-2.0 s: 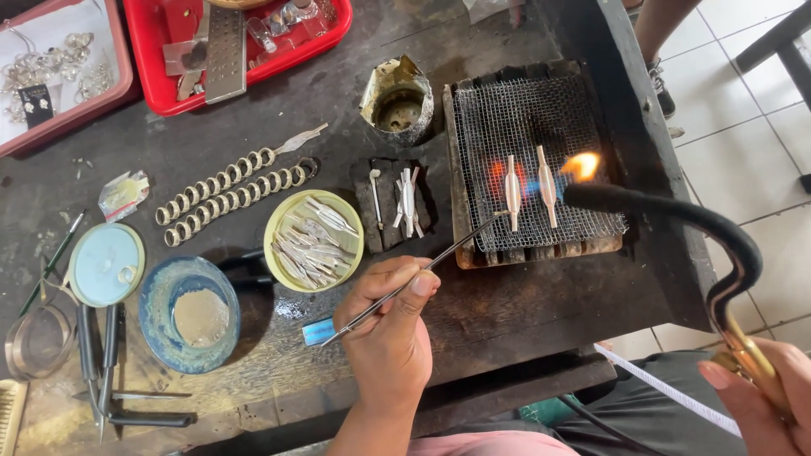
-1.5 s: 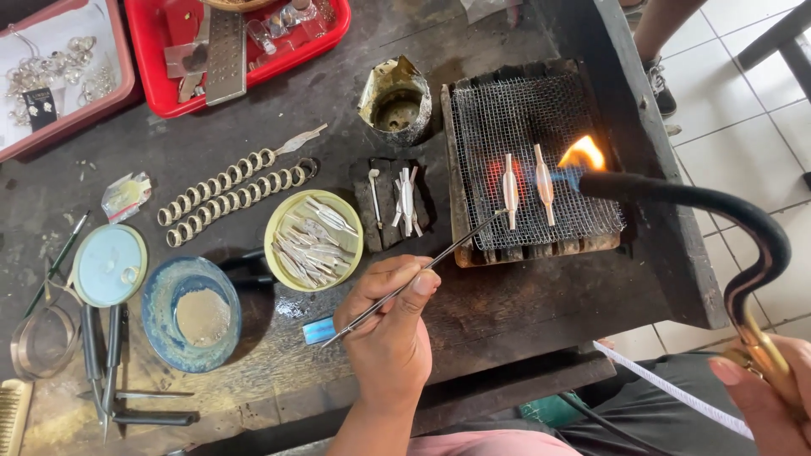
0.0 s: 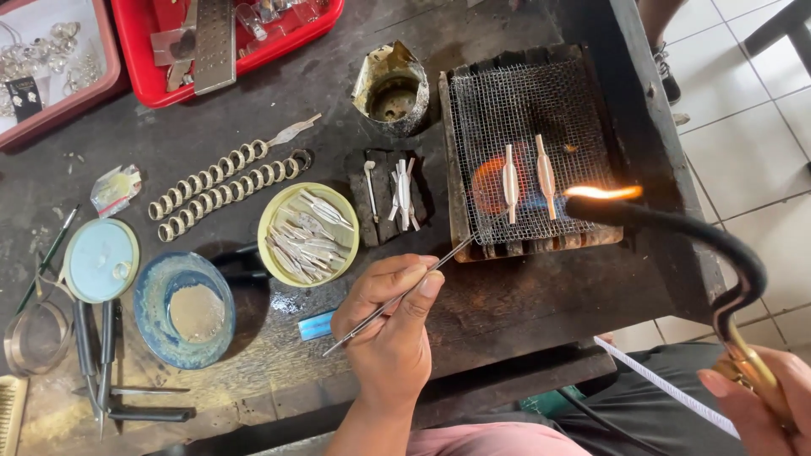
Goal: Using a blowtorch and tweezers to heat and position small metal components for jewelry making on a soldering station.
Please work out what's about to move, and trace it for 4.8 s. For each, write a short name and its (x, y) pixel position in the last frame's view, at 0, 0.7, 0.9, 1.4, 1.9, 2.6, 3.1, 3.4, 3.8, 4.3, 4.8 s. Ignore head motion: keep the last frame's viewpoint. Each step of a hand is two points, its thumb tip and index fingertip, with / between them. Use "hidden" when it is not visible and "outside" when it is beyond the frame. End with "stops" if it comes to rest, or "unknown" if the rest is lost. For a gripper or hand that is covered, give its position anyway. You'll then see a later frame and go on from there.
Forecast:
blowtorch with curved black neck and brass handle: (740, 256) (752, 262) (761, 262) (768, 243) (779, 231) (788, 237) (746, 231) (737, 244) (779, 262) (754, 249) (735, 274)
long metal tweezers: (400, 295) (399, 298) (402, 295) (407, 295) (415, 288) (419, 287) (410, 295) (413, 291) (415, 290) (411, 295) (403, 298)
right hand: (705, 380)/(719, 367) (713, 383)/(719, 371) (715, 385)/(723, 372) (711, 375)/(720, 360) (717, 366)/(724, 355) (725, 381)/(735, 367) (701, 365)/(708, 356) (702, 373)/(710, 365) (722, 382)/(726, 390) (708, 378)/(715, 369) (699, 387)/(711, 372)

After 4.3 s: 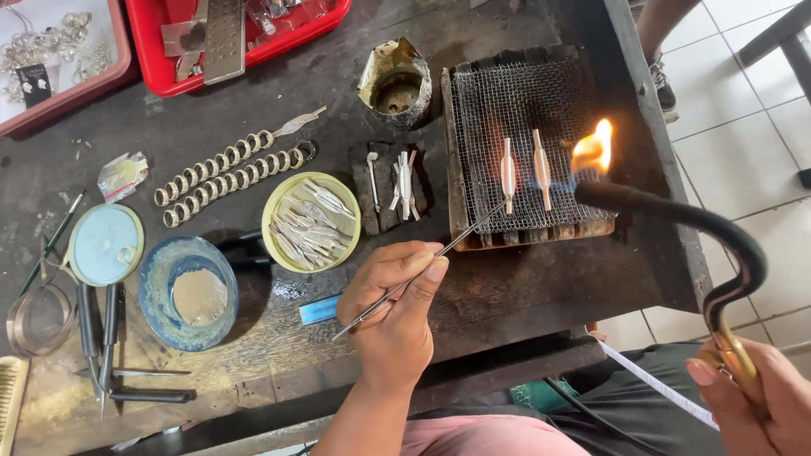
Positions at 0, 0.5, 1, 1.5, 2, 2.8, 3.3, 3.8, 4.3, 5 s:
blowtorch with curved black neck and brass handle: (740, 243) (722, 268) (758, 252) (717, 252) (756, 252) (766, 248) (736, 264) (740, 262) (758, 230) (782, 189)
long metal tweezers: (413, 276) (405, 279) (410, 273) (408, 278) (413, 274) (417, 269) (419, 271) (420, 271) (412, 257) (415, 208)
left hand: (440, 266)/(431, 267) (437, 265)/(427, 263) (435, 264)/(425, 262) (437, 267)/(427, 265) (440, 264)/(431, 263) (440, 264)/(427, 262) (443, 264)/(433, 261) (445, 263)/(435, 259) (431, 257)/(417, 251) (431, 202)/(428, 198)
right hand: (694, 366)/(701, 358) (686, 375)/(698, 362) (702, 373)/(710, 365) (685, 370)/(693, 363) (694, 375)/(700, 363) (703, 377)/(713, 361) (687, 377)/(697, 370) (691, 376)/(701, 367) (790, 428)/(782, 417) (719, 349)/(719, 358)

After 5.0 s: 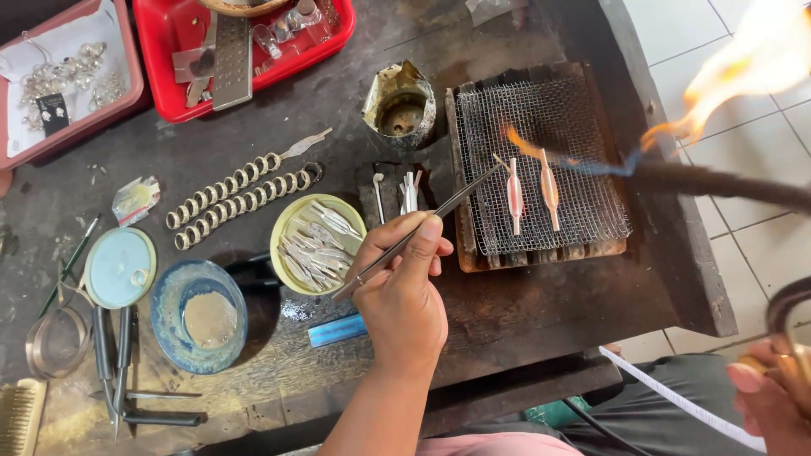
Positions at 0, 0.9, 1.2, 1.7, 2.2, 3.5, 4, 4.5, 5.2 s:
blowtorch with curved black neck and brass handle: (796, 203) (769, 239) (790, 230) (716, 264) (773, 271) (787, 276) (770, 133) (748, 232) (779, 201)
long metal tweezers: (417, 232) (421, 232) (405, 248) (396, 271) (415, 291) (415, 286) (407, 223) (412, 223) (403, 232)
left hand: (433, 226)/(430, 222) (437, 226)/(434, 221) (418, 246)/(407, 239) (416, 264)/(415, 260) (437, 286)/(427, 282) (437, 282)/(426, 276) (419, 215)/(418, 213) (428, 215)/(428, 212) (420, 226)/(417, 222)
right hand: (735, 368)/(736, 377) (717, 376)/(722, 371) (728, 377)/(730, 379) (698, 391)/(709, 387) (728, 399)/(739, 390) (720, 403)/(727, 398) (755, 350)/(755, 349) (700, 367)/(706, 361) (722, 370)/(728, 357)

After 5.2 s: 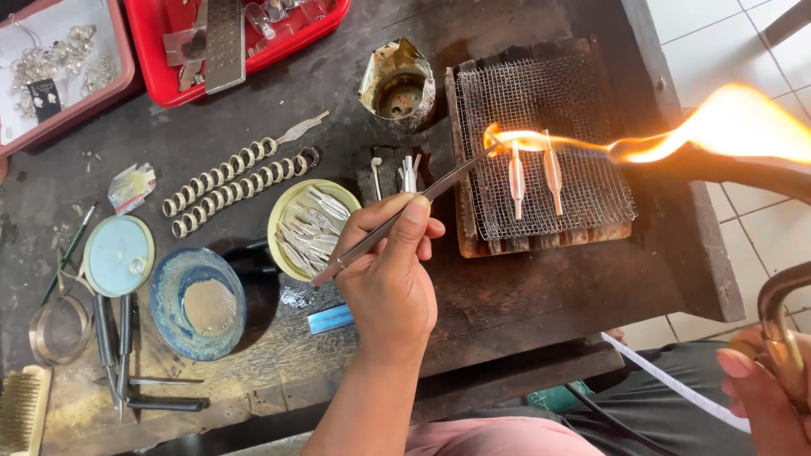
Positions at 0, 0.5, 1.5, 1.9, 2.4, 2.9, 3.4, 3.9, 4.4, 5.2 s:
blowtorch with curved black neck and brass handle: (793, 182) (719, 215) outside outside outside outside outside outside (777, 185) (806, 173)
long metal tweezers: (400, 218) (392, 341) (380, 348) (384, 342) (379, 322) (392, 285) (380, 281) (377, 289) (330, 133) (291, 140)
thin solder strip: (493, 147) (484, 279) (470, 287) (477, 285) (475, 277) (498, 243) (481, 218) (476, 229) (446, 182) (389, 90)
left hand: (418, 211)/(415, 208) (411, 340)/(406, 335) (401, 345)/(394, 339) (404, 339)/(401, 331) (389, 317)/(387, 316) (411, 273)/(413, 276) (399, 273)/(397, 271) (392, 279)/(388, 279) (351, 116)/(353, 118) (326, 123)/(325, 122)
right hand: (728, 357)/(735, 343) (696, 360)/(706, 356) (782, 384)/(777, 389) (735, 399)/(738, 401) (740, 391)/(740, 392) (738, 392)/(744, 385) (743, 390)/(748, 379) (745, 390)/(751, 374) (730, 362)/(729, 376) (759, 369)/(755, 373)

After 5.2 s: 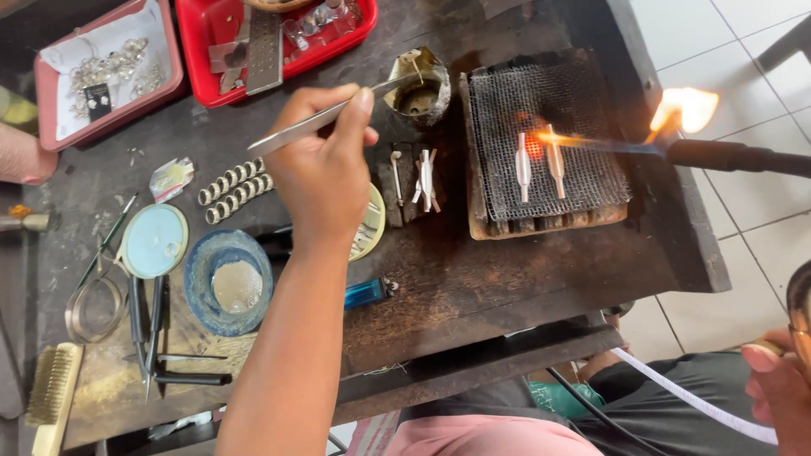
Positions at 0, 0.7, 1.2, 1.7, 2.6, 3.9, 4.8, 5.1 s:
blowtorch with curved black neck and brass handle: (786, 165) (771, 219) (798, 235) (775, 215) (777, 214) (764, 217) (777, 214) (782, 237)
long metal tweezers: (335, 113) (459, 227) (464, 223) (449, 233) (458, 231) (459, 225) stops
thin solder strip: (418, 72) hidden hidden hidden hidden hidden (552, 173) (555, 169)
left hand: (365, 98)/(363, 99) (480, 222)/(475, 223) (482, 223)/(475, 221) (474, 228)/(468, 227) (480, 229)/(471, 230) (485, 220)/(478, 220) (482, 221)/(471, 221) (481, 221)/(471, 219)
right hand: (753, 348)/(751, 354) (764, 354)/(778, 342) (773, 363)/(792, 349) (754, 357)/(758, 359) (742, 354)/(751, 353) (723, 347)/(736, 344) (724, 343)/(740, 340) (733, 361)/(749, 356)

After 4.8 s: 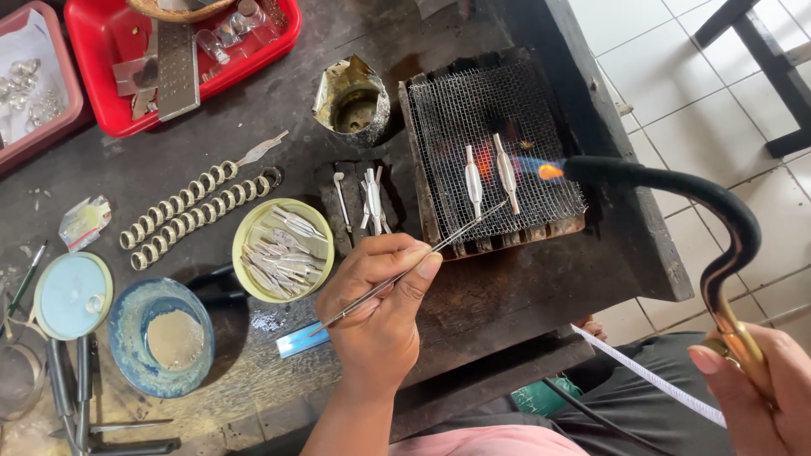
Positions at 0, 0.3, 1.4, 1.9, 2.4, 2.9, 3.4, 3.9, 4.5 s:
blowtorch with curved black neck and brass handle: (735, 215) (741, 237) (742, 246) (710, 224) (720, 243) (727, 252) (718, 258) (711, 207) (720, 255)
right hand: (694, 354)/(709, 347) (704, 369)/(718, 361) (719, 378)/(733, 367) (696, 355)/(711, 349) (699, 365)/(712, 362) (705, 375)/(717, 365) (699, 375)/(715, 364) (695, 342)/(707, 331) (704, 379)/(720, 361)

